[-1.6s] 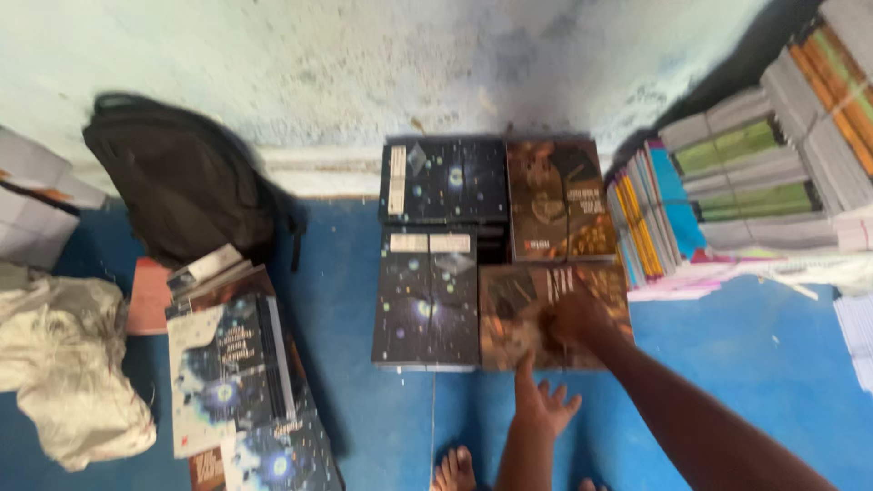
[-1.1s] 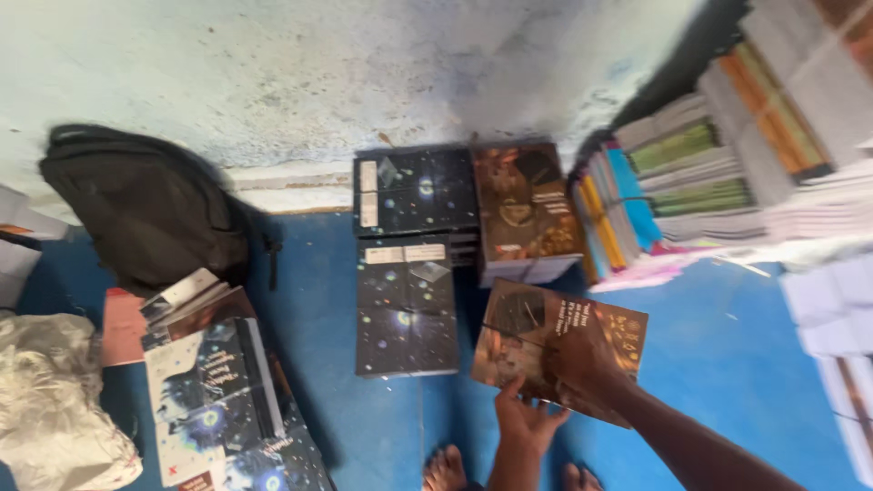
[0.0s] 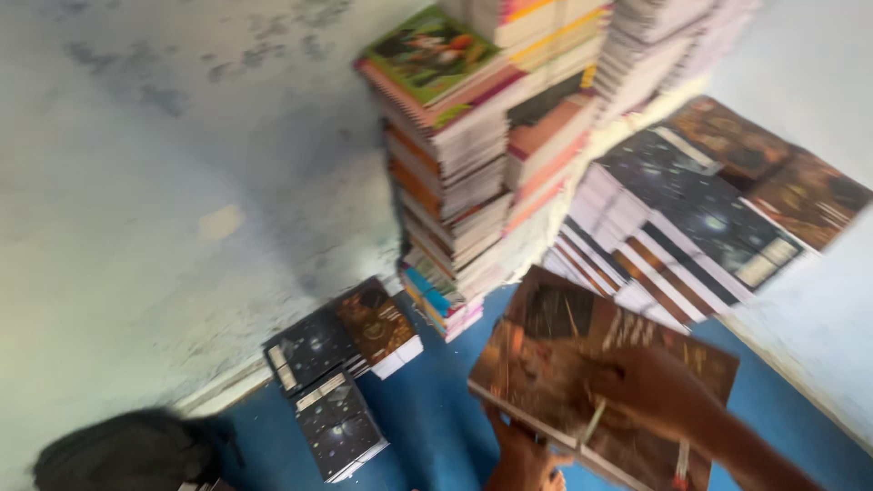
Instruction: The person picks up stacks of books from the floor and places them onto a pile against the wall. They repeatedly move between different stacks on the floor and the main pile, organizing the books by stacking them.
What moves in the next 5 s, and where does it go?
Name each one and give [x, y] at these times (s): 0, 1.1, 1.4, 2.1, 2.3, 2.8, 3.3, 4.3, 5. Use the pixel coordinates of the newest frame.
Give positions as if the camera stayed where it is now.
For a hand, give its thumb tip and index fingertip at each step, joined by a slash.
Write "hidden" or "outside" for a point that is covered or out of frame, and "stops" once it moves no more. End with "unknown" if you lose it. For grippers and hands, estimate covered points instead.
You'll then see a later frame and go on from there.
tied bundle of brown notebooks: [600, 382] [838, 155] [838, 134] [804, 115] [781, 121] [758, 110] [787, 84] [783, 91] [774, 86]
left hand: [479, 400]/[519, 380] [665, 188]/[688, 194] [680, 194]/[716, 194] [674, 191]/[710, 186] [676, 192]/[708, 198] [691, 185]/[717, 188] [700, 157]/[717, 182] [750, 95]/[707, 130] [752, 87]/[703, 127]
right hand: [592, 374]/[586, 363] outside outside [828, 60]/[842, 66] [818, 69]/[814, 72] [787, 68]/[782, 78] [819, 26]/[815, 5] [833, 88]/[786, 106] [819, 117]/[767, 159]

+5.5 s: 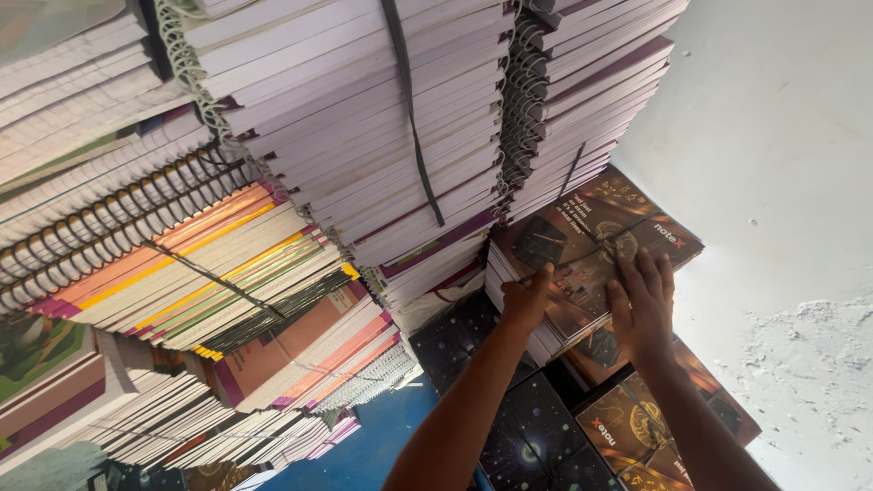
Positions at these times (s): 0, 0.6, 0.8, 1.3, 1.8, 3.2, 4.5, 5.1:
tied bundle of brown notebooks: [595, 256] [597, 247] [594, 246] [602, 245] [620, 247] [618, 231] [625, 245] [628, 239]
left hand: [552, 266]/[523, 289] [554, 266]/[520, 288] [553, 265]/[515, 285] [551, 284]/[536, 252] [536, 282]/[548, 241] [545, 266]/[549, 228] [551, 277]/[555, 233] [556, 268]/[548, 226]
right hand: [614, 285]/[624, 258] [562, 287]/[569, 255] [559, 289]/[569, 253] [563, 284]/[574, 247] [551, 326]/[580, 242] [560, 307]/[580, 225] [562, 307]/[588, 233] [656, 264]/[642, 239]

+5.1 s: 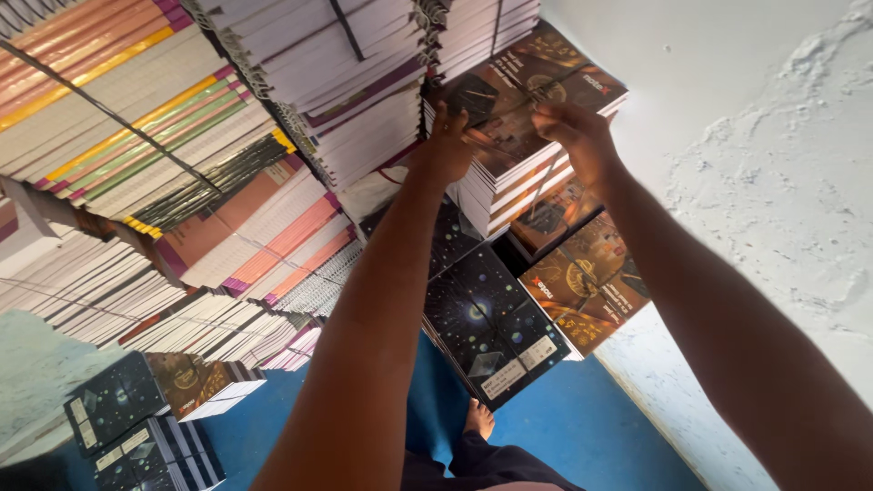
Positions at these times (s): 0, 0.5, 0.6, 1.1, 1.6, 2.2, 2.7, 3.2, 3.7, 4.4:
tied bundle of brown notebooks: [589, 282] [589, 282] [589, 282] [589, 282] [591, 280] [594, 284] [598, 289] [594, 270] [592, 256] [600, 263]
left hand: [469, 148]/[462, 109] [466, 147]/[465, 109] [467, 149]/[465, 109] [464, 150]/[459, 115] [470, 150]/[461, 117] [458, 154]/[459, 119] [480, 159]/[467, 125] [552, 255]/[552, 251] [596, 304]/[581, 285] [624, 282]/[603, 286]
right hand: [547, 127]/[541, 109] [602, 191]/[596, 189] [605, 216]/[605, 208] [635, 300]/[617, 327] [604, 307]/[582, 309] [606, 310]/[586, 319] [617, 315]/[594, 336] [614, 296]/[593, 316] [660, 299]/[616, 322] [667, 291]/[611, 297]

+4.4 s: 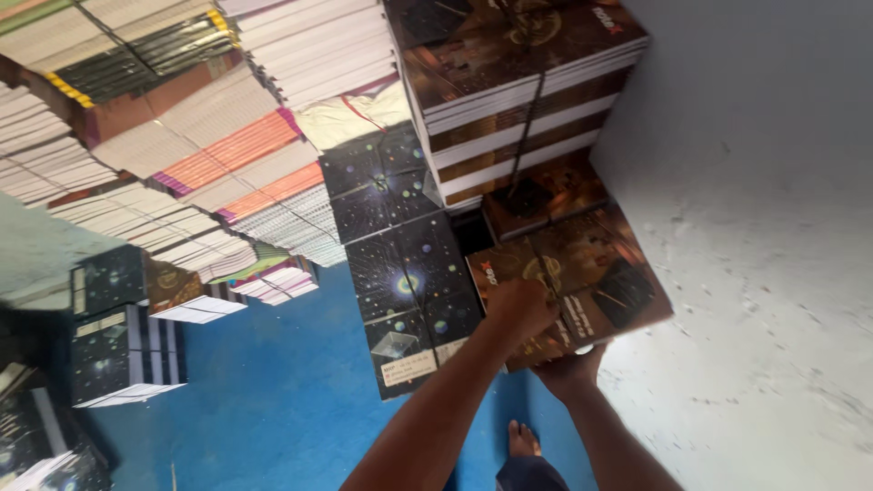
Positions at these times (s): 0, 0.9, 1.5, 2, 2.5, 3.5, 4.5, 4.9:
tied bundle of brown notebooks: [570, 284] [567, 282] [569, 271] [558, 269] [556, 262] [556, 262] hidden hidden
left hand: [556, 307]/[537, 306] [530, 311]/[529, 274] [522, 337]/[516, 297] [483, 342]/[472, 319] [409, 383]/[399, 363] [101, 362]/[54, 368] outside outside
right hand: [610, 329]/[558, 321] [593, 334]/[549, 288] [583, 325]/[540, 307] [510, 334]/[521, 303] [438, 380]/[440, 331] [2, 414]/[53, 382] outside outside

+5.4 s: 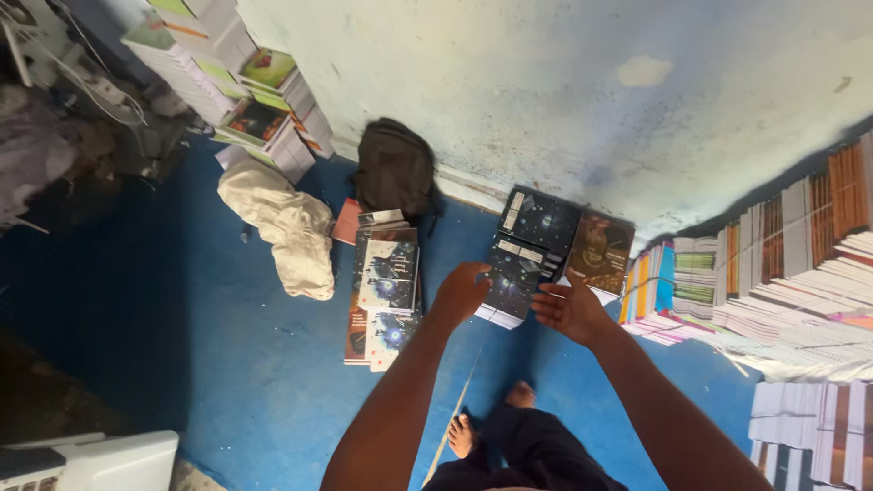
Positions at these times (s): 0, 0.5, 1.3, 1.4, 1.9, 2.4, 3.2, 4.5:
tied bundle of black galaxy-cover notebooks: [511, 280] [511, 280] [511, 280] [511, 280] [512, 295] [508, 297] [512, 306] [689, 366]
left hand: [490, 281]/[487, 267] [469, 262]/[467, 255] [479, 294]/[480, 298] [476, 301]/[474, 305] [474, 303]/[470, 308] [483, 302]/[471, 301] [486, 312]/[478, 317] [577, 266]/[569, 289]
right hand: [570, 270]/[543, 289] [542, 246]/[527, 266] [531, 259]/[525, 273] [527, 265]/[525, 278] [510, 281]/[511, 291] [509, 290]/[508, 299] [505, 303]/[508, 307] [698, 344]/[698, 366]

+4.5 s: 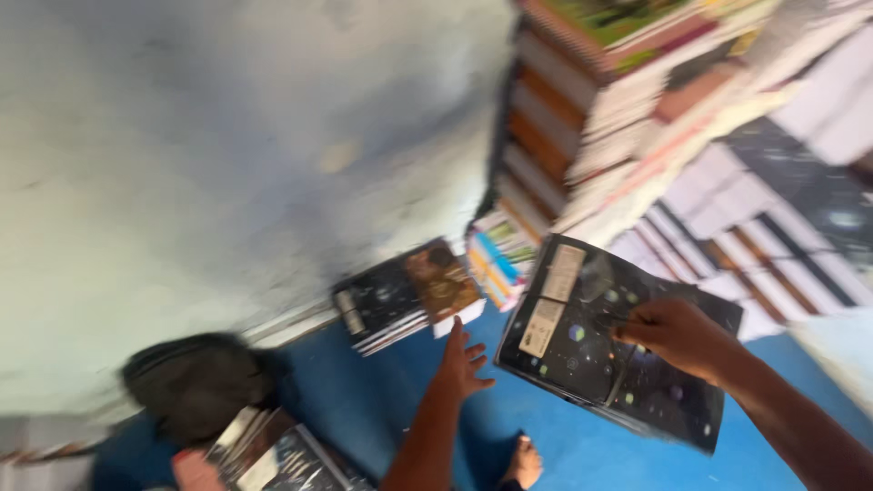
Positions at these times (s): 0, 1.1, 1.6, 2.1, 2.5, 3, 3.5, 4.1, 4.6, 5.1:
tied bundle of black galaxy-cover notebooks: [621, 341] outside outside outside outside outside outside outside outside outside
left hand: [455, 321]/[467, 337] [735, 190]/[749, 221] [762, 183]/[792, 214] [769, 142]/[767, 179] [757, 134]/[774, 164] [777, 112]/[773, 144] [788, 92]/[793, 120] [872, 39]/[792, 72] [861, 38]/[783, 74] [871, 35]/[791, 71]
right hand: [614, 325]/[628, 338] outside outside outside outside outside outside outside outside outside

